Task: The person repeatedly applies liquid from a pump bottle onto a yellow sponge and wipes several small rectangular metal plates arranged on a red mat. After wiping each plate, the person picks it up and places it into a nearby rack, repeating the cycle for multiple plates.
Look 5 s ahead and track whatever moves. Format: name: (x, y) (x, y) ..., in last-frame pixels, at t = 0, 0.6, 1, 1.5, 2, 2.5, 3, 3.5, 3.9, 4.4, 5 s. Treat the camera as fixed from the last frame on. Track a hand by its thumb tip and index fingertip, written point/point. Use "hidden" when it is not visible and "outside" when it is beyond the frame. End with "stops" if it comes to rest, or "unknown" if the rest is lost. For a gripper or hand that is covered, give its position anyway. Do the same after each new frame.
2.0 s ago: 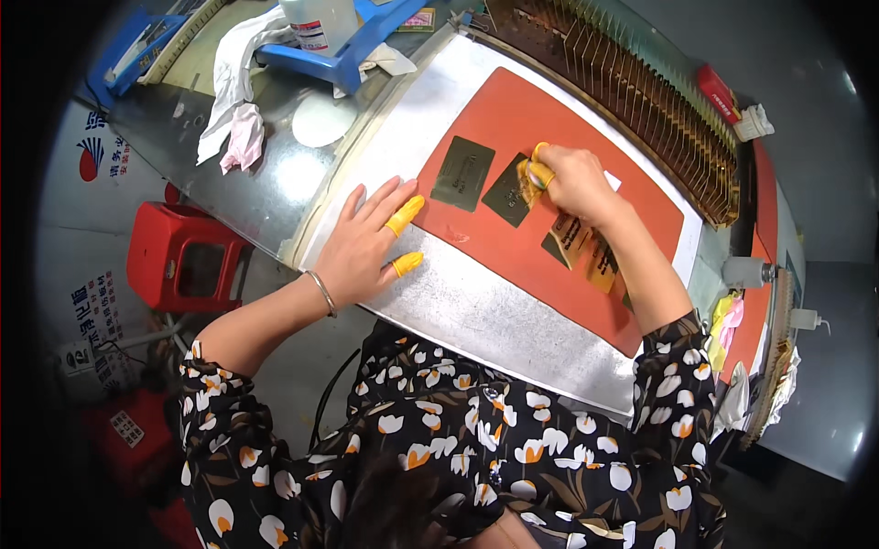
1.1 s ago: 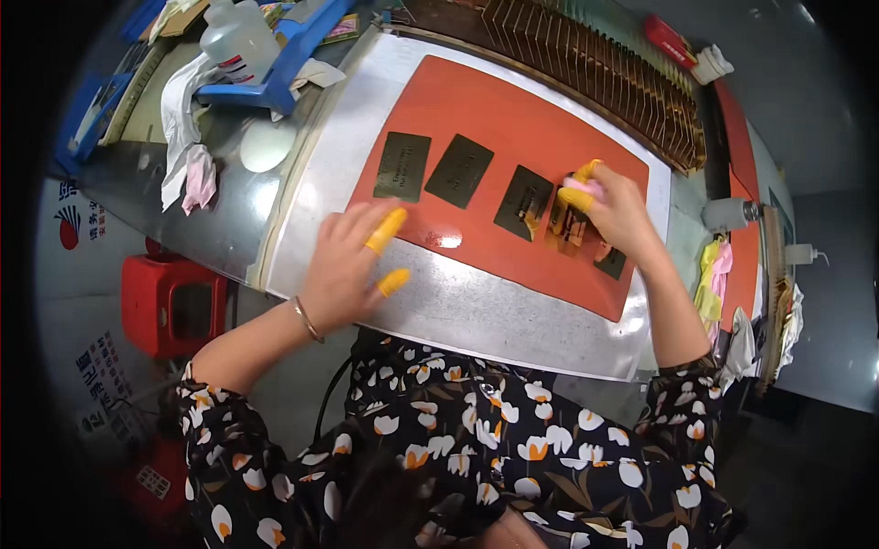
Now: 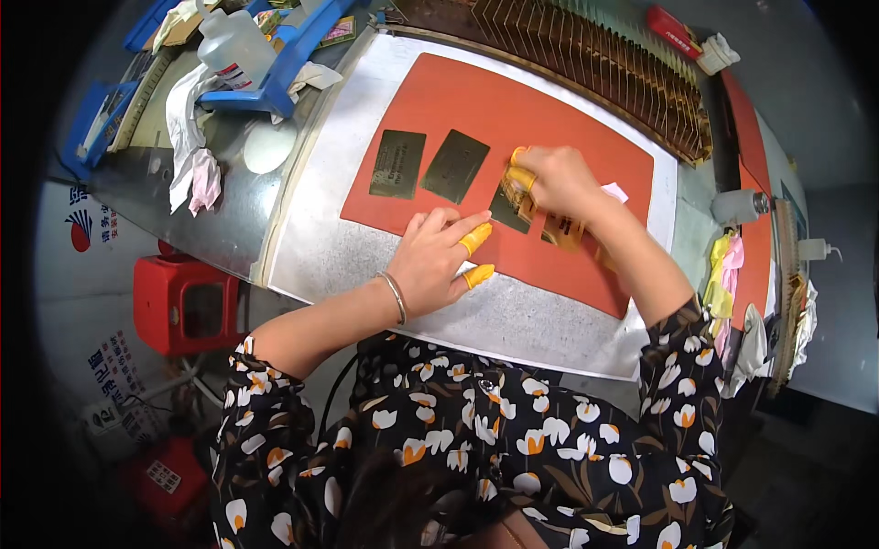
round wiping pad with pink cloth: (522, 174) (522, 196) (544, 174) (518, 188) (493, 83) outside outside outside outside (578, 193) (560, 188)
left hand: (480, 271)/(484, 230) (479, 269)/(482, 231) (477, 266)/(482, 228) (476, 264)/(482, 229) (282, 136)/(244, 103) (275, 62)/(236, 57) (271, 66)/(242, 61) (264, 71)/(243, 67) (263, 66)/(239, 60) (506, 306)/(519, 263) (525, 300)/(532, 252)
right hand: (520, 182)/(519, 178) (529, 207)/(524, 200) (544, 190)/(541, 183) (525, 188)/(525, 182) (488, 60)/(479, 73) outside outside outside outside (570, 192)/(578, 192) (561, 206)/(560, 200)

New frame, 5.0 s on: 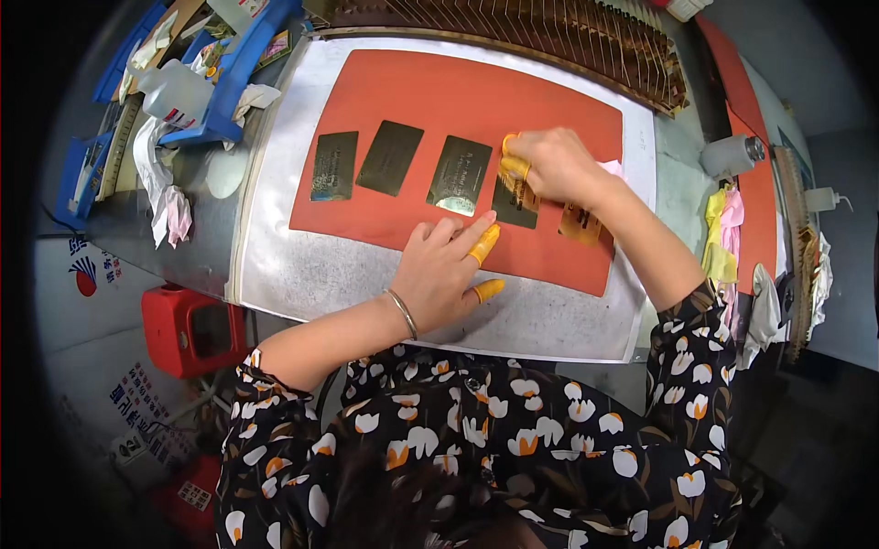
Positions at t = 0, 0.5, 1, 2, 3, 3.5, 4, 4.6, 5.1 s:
round wiping pad with pink cloth: (515, 161) (543, 165) (546, 228) (574, 171) (567, 167) (624, 253) (634, 251) (639, 244) (633, 242)
left hand: (489, 285)/(489, 234) (487, 266)/(489, 231) (478, 260)/(483, 227) (540, 304)/(542, 247) (527, 301)/(539, 247) (556, 254)/(576, 162) (568, 251)/(590, 205) (536, 233)/(557, 139) (503, 232)/(519, 154)
right hand: (520, 179)/(518, 174) (545, 186)/(543, 181) (556, 227)/(561, 220) (579, 183)/(578, 178) (575, 178)/(577, 169) (612, 264)/(622, 263) (628, 246)/(631, 246) stops

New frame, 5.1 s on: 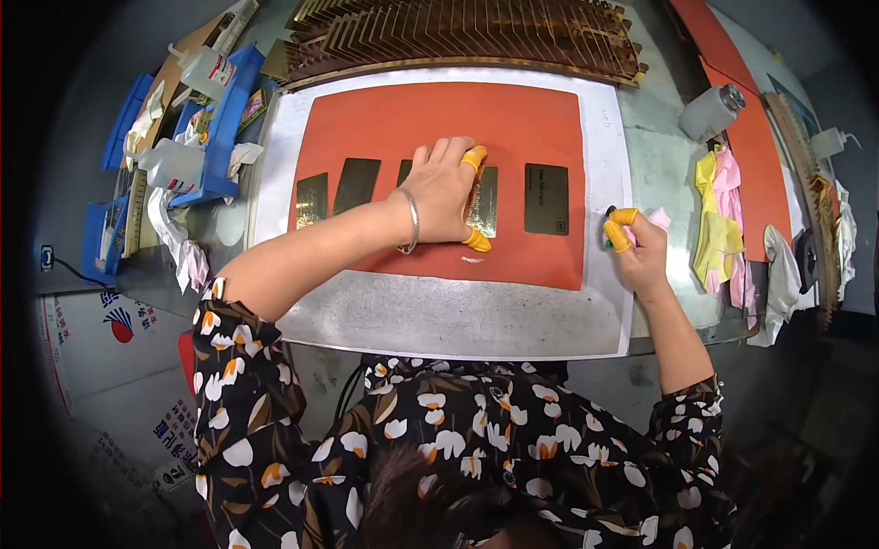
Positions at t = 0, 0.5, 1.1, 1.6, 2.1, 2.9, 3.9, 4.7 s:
round wiping pad with pink cloth: (614, 228) (614, 227) (615, 228) (614, 228) (618, 224) (630, 222) (647, 219) (263, 91)
rectangular metal plate: (312, 202) (312, 202) (312, 202) (312, 202) (312, 202) (312, 202) (311, 220) (311, 221)
rectangular metal plate: (356, 187) (356, 187) (356, 187) (356, 187) (356, 187) (355, 211) (344, 219) (344, 219)
rectangular metal plate: (407, 174) (407, 174) (407, 174) (420, 204) (411, 197) (399, 210) stops
left hand: (477, 239)/(478, 162) (482, 241)/(477, 168) (482, 237)/(500, 172) (415, 233)/(426, 162) (409, 231)/(422, 166) (352, 235)/(364, 187) (313, 247)/(313, 192) (191, 197)/(156, 195)
right hand: (607, 226)/(610, 226) (607, 225)/(608, 225) (607, 224)/(610, 225) (607, 225)/(610, 226) (609, 220)/(613, 220) (623, 216)/(626, 216) (643, 209)/(641, 203) (253, 67)/(251, 80)

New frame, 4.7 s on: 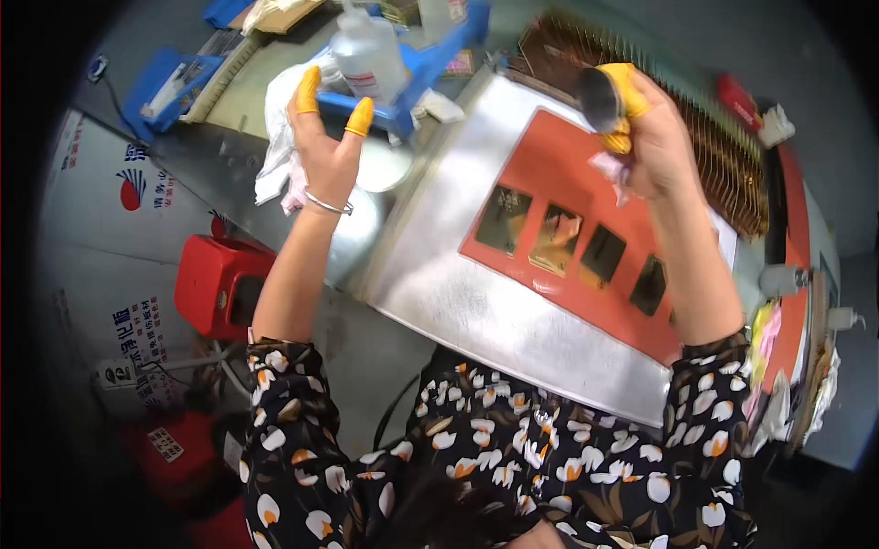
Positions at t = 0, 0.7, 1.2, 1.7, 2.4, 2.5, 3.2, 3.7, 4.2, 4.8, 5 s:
round wiping pad with pink cloth: (602, 102) (420, 8) (421, 3) outside (511, 190) (504, 202) (513, 182) (507, 207) (494, 243) (522, 234) (531, 190)
clear squeeze bottle with red label: (368, 58) (374, 55) (377, 52) (376, 49) (379, 90) stops
left hand: (377, 109)/(330, 73) (402, 75)/(360, 60) (398, 75)/(362, 58) (401, 70)/(363, 54) (480, 313)/(477, 257) (482, 316)/(477, 259) (480, 312)/(477, 258) (465, 302)/(469, 268) stops
right hand: (611, 76)/(595, 81) outside outside outside (520, 194)/(516, 188) (512, 211)/(507, 205) (513, 203)/(511, 195) (505, 223)/(505, 218) (505, 232)/(503, 230) (523, 256)/(522, 250) (529, 203)/(529, 199)

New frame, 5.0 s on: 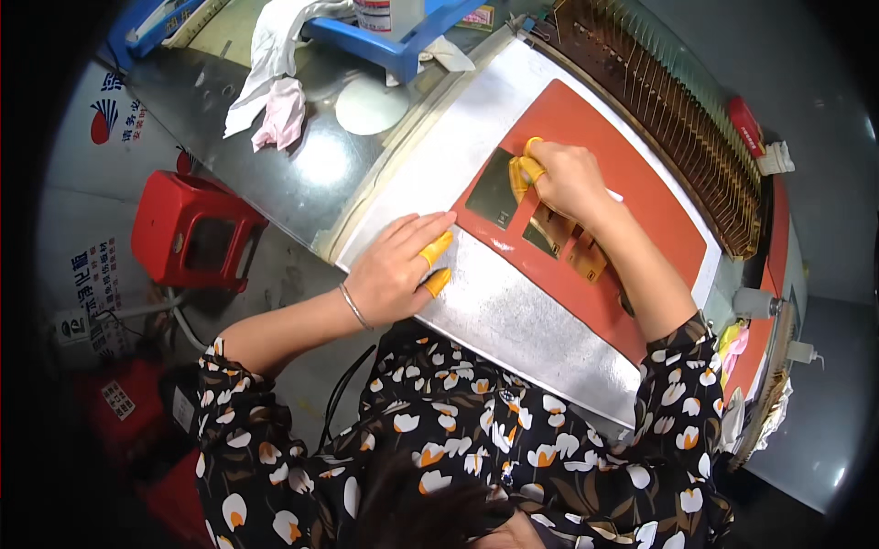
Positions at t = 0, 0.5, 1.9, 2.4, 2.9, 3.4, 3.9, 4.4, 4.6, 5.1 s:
round wiping pad with pink cloth: (530, 162) (497, 270) (550, 194) (559, 177) (557, 194) (550, 254) (576, 198) (546, 191) (531, 266) outside
clear squeeze bottle with red label: (389, 14) (389, 14) (389, 14) (389, 14) (389, 14) (389, 14) (389, 14) (389, 14) (389, 14) outside
left hand: (435, 275)/(445, 240) (434, 274)/(446, 241) (474, 301)/(496, 260) (471, 300)/(493, 262) (471, 299)/(491, 261) (469, 295)/(487, 261) (468, 294)/(491, 260) (471, 294)/(489, 261) (464, 290)/(485, 259) (410, 16)/outside
right hand: (525, 175)/(526, 171) (513, 260)/(520, 257) (559, 190)/(556, 187) (557, 190)/(557, 189) (555, 203)/(557, 202) (560, 250)/(559, 248) (568, 217)/(569, 214) (545, 204)/(550, 201) (530, 264)/(534, 258) outside

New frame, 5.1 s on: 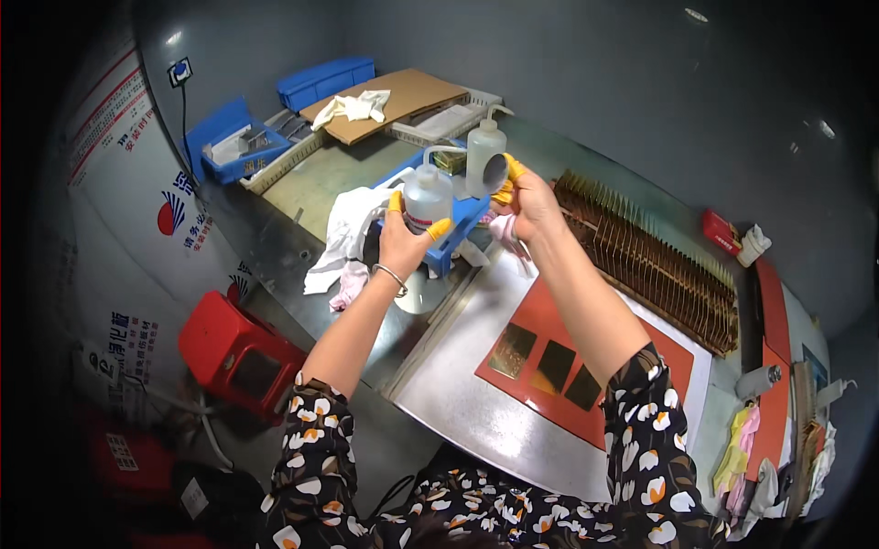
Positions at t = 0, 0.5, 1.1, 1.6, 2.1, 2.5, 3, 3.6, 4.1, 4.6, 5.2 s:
round wiping pad with pink cloth: (497, 173) (467, 164) (469, 163) (488, 158) (610, 369) (587, 364) (598, 351) (565, 392) (563, 394) (589, 390) (661, 399)
left hand: (443, 225)/(402, 195) (439, 227)/(409, 206) (438, 226)/(408, 207) (437, 221)/(410, 206) (514, 427)/(531, 393) (524, 459)/(539, 416) (527, 459)/(543, 418) (527, 457)/(541, 418) (526, 455)/(538, 421) (523, 455)/(537, 421) (543, 461)/(559, 425)
right hand: (504, 162)/(496, 161) (473, 161)/(460, 146) (476, 158)/(465, 147) (495, 146)/(487, 149) (607, 367)/(613, 368) (589, 362)/(589, 359) (593, 360)/(594, 358) (575, 389)/(577, 386) (570, 387)/(574, 387) (593, 394)/(593, 390) (649, 402)/(653, 403)

